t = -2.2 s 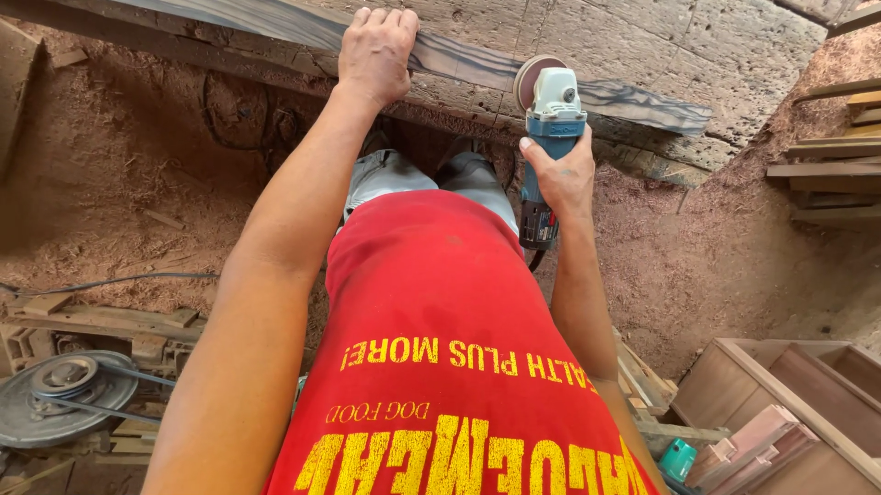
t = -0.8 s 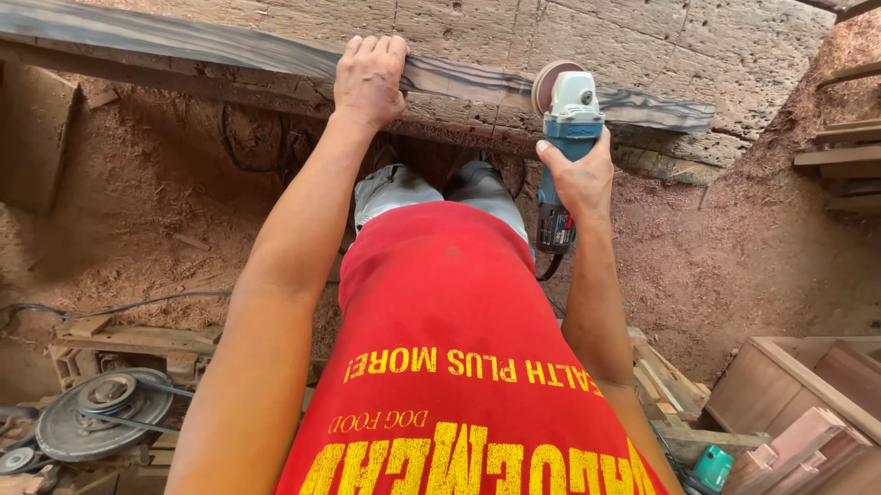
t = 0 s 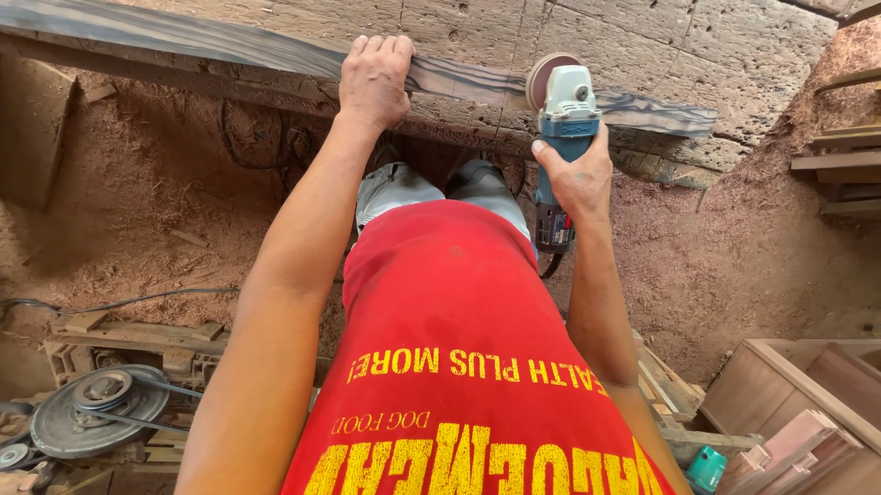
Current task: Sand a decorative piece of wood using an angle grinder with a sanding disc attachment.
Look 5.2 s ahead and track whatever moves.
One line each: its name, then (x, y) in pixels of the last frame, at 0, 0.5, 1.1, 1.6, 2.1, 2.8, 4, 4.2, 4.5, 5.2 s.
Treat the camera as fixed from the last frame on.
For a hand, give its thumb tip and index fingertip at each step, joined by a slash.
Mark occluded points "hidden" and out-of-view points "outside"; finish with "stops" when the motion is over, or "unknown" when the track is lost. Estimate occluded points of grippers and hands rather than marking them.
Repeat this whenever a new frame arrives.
blue and silver angle grinder with sanding disc: (562, 146) (556, 157) (643, 179) (681, 196) (664, 194) (588, 166) (666, 170) (686, 180) (729, 190) (645, 167)
left hand: (391, 73)/(404, 55) (391, 72)/(404, 51) (385, 79)/(400, 53) (371, 87)/(381, 60) (357, 91)/(369, 64) (377, 74)/(382, 45) (452, 84)/(454, 45) stops
right hand: (540, 144)/(581, 117) (535, 158)/(579, 126) (627, 173)/(656, 159) (671, 184)/(692, 174) (655, 185)/(675, 176) (570, 162)/(614, 140) (651, 165)/(679, 148) (673, 172)/(697, 159) (724, 176)/(738, 170) (636, 170)/(672, 143)

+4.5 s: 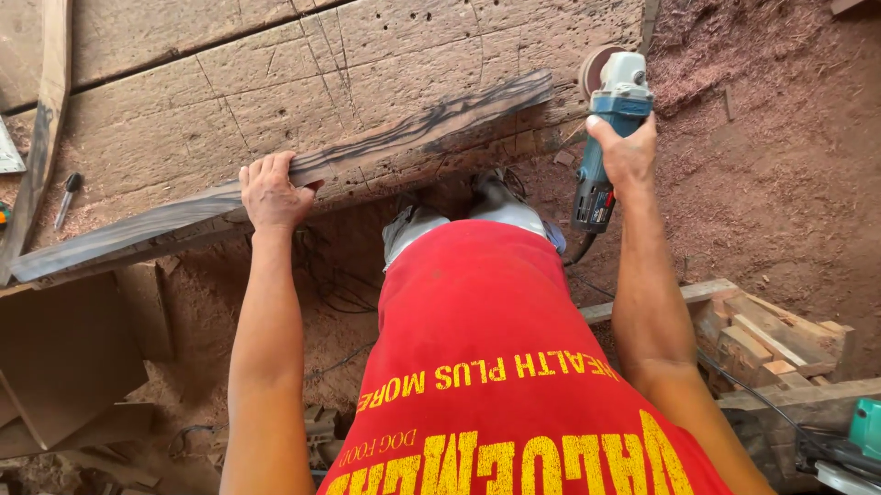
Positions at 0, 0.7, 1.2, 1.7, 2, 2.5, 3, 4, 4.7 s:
blue and silver angle grinder with sanding disc: (610, 131) (505, 157) (600, 137) (595, 132) (605, 130) (598, 131) (592, 130) (630, 121) (537, 141)
left hand: (314, 182)/(293, 158) (316, 182)/(296, 157) (318, 186)/(299, 164) (324, 186)/(303, 166) (326, 190)/(306, 168) (325, 190)/(308, 170) (333, 190)/(312, 173) (325, 192)/(310, 174) (320, 196)/(316, 174)
right hand: (588, 125)/(614, 105) (490, 167)/(525, 120) (574, 137)/(606, 112) (574, 129)/(596, 106) (586, 127)/(607, 102) (578, 126)/(597, 101) (567, 130)/(590, 102) (608, 120)/(632, 93) (514, 149)/(533, 117)

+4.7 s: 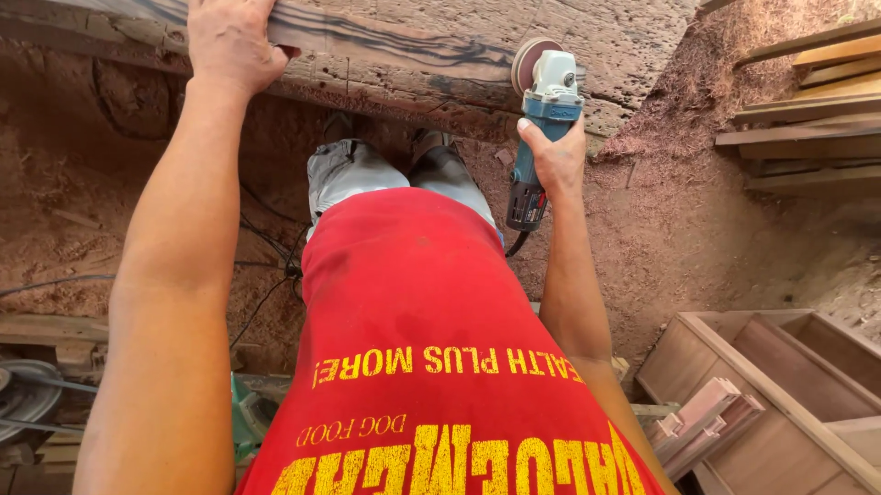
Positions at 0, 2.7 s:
blue and silver angle grinder with sanding disc: (544, 128) (452, 116)
right hand: (522, 123)/(549, 103) (431, 121)/(478, 75)

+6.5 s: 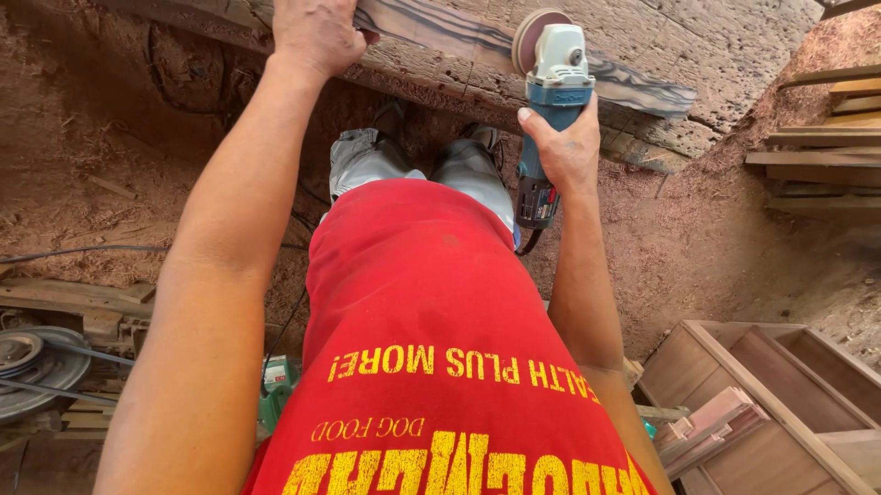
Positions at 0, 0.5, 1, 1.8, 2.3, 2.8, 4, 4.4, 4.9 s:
blue and silver angle grinder with sanding disc: (551, 114) (532, 104) (535, 106) (592, 138) (537, 131) (556, 139) (561, 140) (529, 124) (580, 144)
right hand: (526, 111)/(561, 87) (505, 105)/(539, 76) (509, 105)/(548, 77) (581, 130)/(608, 113) (517, 127)/(561, 99) (536, 131)/(582, 107) (545, 134)/(588, 113) (509, 126)/(556, 91) (568, 135)/(608, 121)

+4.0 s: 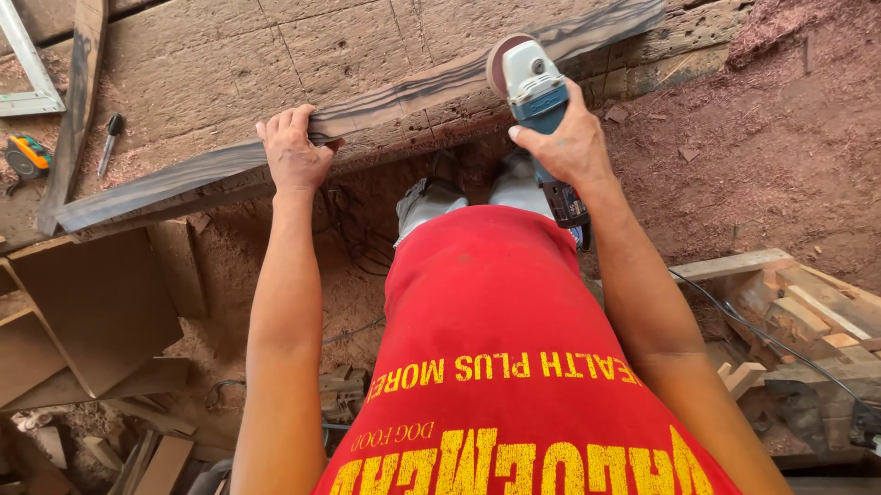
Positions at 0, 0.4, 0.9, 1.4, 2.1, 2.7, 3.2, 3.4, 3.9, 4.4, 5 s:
blue and silver angle grinder with sanding disc: (542, 121) (495, 132) (572, 108) (609, 109) (679, 87) (602, 89) (553, 106) (596, 94) (708, 62) (642, 82) (572, 104)
left hand: (340, 139)/(313, 109) (331, 138)/(313, 107) (326, 136)/(307, 107) (330, 140)/(304, 111) (336, 147)/(306, 114) (325, 146)/(307, 115) (329, 145)/(305, 113) (329, 145)/(303, 115) (333, 146)/(304, 115) (335, 145)/(304, 113) (452, 112)/(415, 52)
right hand: (516, 130)/(561, 76) (471, 149)/(507, 85) (546, 113)/(597, 63) (583, 111)/(633, 67) (660, 83)/(695, 56) (578, 98)/(623, 46) (531, 125)/(569, 63) (569, 106)/(616, 48) (682, 54)/(717, 28) (618, 85)/(654, 52) (552, 119)/(587, 56)

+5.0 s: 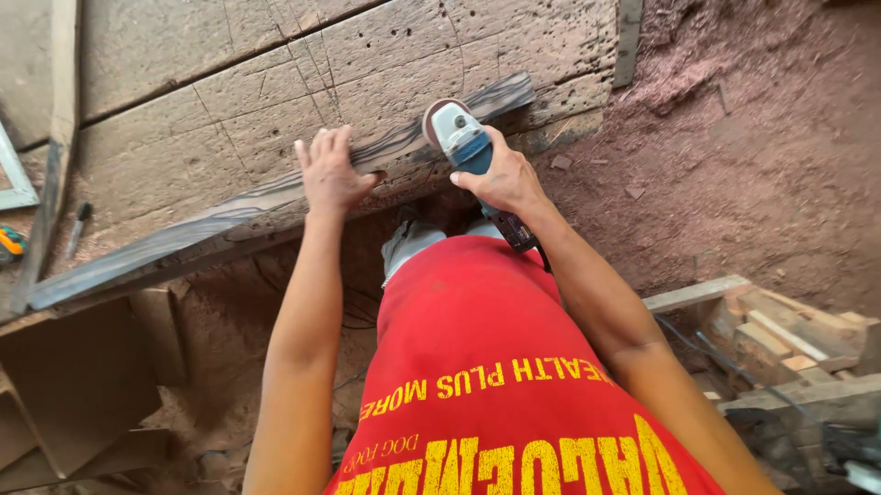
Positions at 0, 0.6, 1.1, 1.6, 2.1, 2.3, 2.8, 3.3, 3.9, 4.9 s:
blue and silver angle grinder with sanding disc: (476, 165) (576, 122) (572, 130) (586, 125) (582, 121) (567, 125) (535, 147) (585, 130) (536, 153) (582, 139)
left hand: (380, 177)/(340, 129) (387, 165)/(359, 140) (389, 170)/(361, 146) (389, 171)/(362, 150) stops
right hand: (458, 179)/(485, 126) (552, 126)/(584, 97) (553, 131)/(575, 105) (562, 126)/(585, 99) (562, 123)/(583, 96) (542, 133)/(566, 103) (512, 157)/(542, 111) (565, 136)/(586, 104) (514, 164)/(544, 120) (564, 145)/(583, 116)

